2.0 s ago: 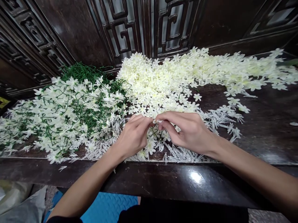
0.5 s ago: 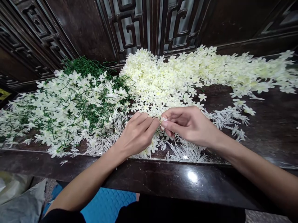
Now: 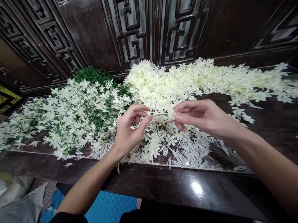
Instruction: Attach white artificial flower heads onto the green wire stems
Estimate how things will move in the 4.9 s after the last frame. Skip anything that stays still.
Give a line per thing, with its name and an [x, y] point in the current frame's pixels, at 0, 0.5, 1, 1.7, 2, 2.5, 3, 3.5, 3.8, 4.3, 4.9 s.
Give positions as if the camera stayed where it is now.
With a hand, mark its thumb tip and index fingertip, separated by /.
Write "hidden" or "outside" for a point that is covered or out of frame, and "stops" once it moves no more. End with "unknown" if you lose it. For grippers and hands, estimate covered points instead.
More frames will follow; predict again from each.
curved green wire stem: hidden [162, 128] [163, 125] [163, 114] [177, 95] [178, 104] stops
forked green wire stem: hidden hidden hidden [157, 120] [157, 119] [149, 113] [148, 113] [154, 120] [157, 127] [156, 122] [158, 121]
white artificial flower head: hidden hidden hidden hidden hidden hidden [160, 128] [163, 119] [164, 121] stops
left hand: [150, 115]/[150, 112] [107, 98]/[97, 77] [135, 114]/[137, 108] [157, 124]/[158, 114] [152, 120]/[154, 114] [149, 113]/[145, 106] [150, 115]/[146, 105] [157, 123]/[161, 121] [161, 130]/[164, 128] [158, 123]/[157, 125] [160, 122]/[163, 121]
right hand: [175, 123]/[173, 120] [164, 131]/[161, 130] [164, 128]/[161, 129] [164, 125]/[165, 115] [174, 109]/[178, 100] [175, 110]/[175, 108] [168, 130]/[158, 132] [170, 120]/[165, 120] [173, 120]/[163, 124] [169, 125]/[162, 126] [167, 125]/[164, 124]

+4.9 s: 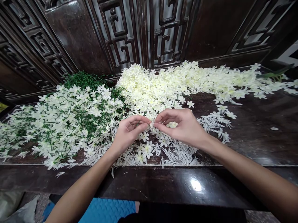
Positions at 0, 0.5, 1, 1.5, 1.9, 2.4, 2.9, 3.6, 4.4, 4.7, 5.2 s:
white artificial flower head: [152, 123] [151, 125] [153, 125] [151, 125] [153, 126] [153, 123] [154, 124] [159, 118] [156, 124] [155, 126] [154, 129]
left hand: [149, 124]/[152, 122] [152, 128]/[153, 124] [153, 129]/[156, 124] [150, 127]/[155, 125] [150, 127]/[155, 125] [150, 126]/[153, 122] [152, 127]/[153, 123] [146, 122]/[148, 121] [149, 124]/[148, 136] stops
right hand: [156, 126]/[154, 125] [157, 127]/[156, 127] [156, 127]/[157, 127] [152, 127]/[157, 125] [152, 137]/[147, 127] [154, 127]/[153, 128] [152, 129]/[152, 129] [158, 121]/[159, 123] [156, 129]/[154, 129] [157, 130]/[152, 131] [157, 130]/[149, 134]

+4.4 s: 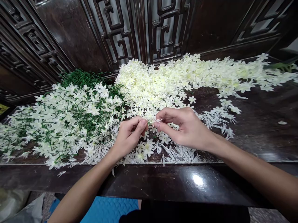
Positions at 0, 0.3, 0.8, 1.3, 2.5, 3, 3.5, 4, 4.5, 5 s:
forked green wire stem: [149, 122] [150, 123] [150, 125] [149, 128] [125, 111] [145, 119] [138, 116] [139, 115] [143, 117] [143, 118]
white artificial flower head: [156, 121] [155, 124] [153, 126] [152, 128] [127, 106] [152, 122] hidden hidden hidden hidden
left hand: [148, 122]/[148, 134] [149, 122]/[147, 136] [151, 124]/[149, 135] [150, 128]/[150, 135] [133, 109]/[132, 112] [152, 125]/[154, 125] [148, 121]/[147, 116] [147, 120]/[146, 117] [151, 125]/[152, 121] [151, 127]/[153, 122]
right hand: [156, 126]/[154, 127] [156, 128]/[152, 129] [157, 128]/[148, 132] [156, 131]/[150, 135] [152, 138]/[144, 137] [152, 128]/[151, 121] [158, 129]/[158, 126] [160, 122]/[155, 122] [158, 123]/[152, 124] [158, 125]/[154, 126]

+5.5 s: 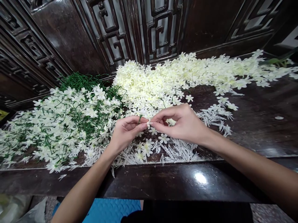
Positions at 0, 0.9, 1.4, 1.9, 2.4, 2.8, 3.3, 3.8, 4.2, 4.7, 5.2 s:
forked green wire stem: [141, 118] [142, 117] [132, 122] [137, 115] [146, 122] [145, 117] [145, 120] [148, 122] [147, 123] [148, 126] [148, 127]
white artificial flower head: [149, 124] [152, 123] [154, 120] [153, 119] [152, 120] [155, 113] [150, 118] [151, 121] [150, 122] [150, 125] [152, 126]
left hand: [148, 126]/[150, 122] [151, 130]/[149, 123] [147, 124]/[138, 123] [141, 118]/[130, 102] [148, 128]/[154, 119] [143, 121]/[146, 116] [143, 123]/[147, 126] [147, 125]/[150, 128] [145, 124]/[146, 133] [145, 126]/[149, 134] [145, 127]/[149, 134]
right hand: [153, 126]/[149, 127] [152, 125]/[153, 129] [152, 124]/[151, 127] [151, 122]/[149, 123] [149, 124]/[147, 125] [154, 115]/[154, 118] [155, 121]/[149, 123] [155, 124]/[150, 126] [157, 126]/[150, 127] [157, 127]/[150, 129] [152, 130]/[151, 134]

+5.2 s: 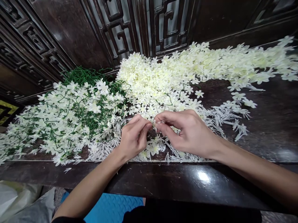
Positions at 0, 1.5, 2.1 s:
left hand: [150, 124]/[154, 131] [151, 122]/[156, 126] [150, 122]/[155, 123]

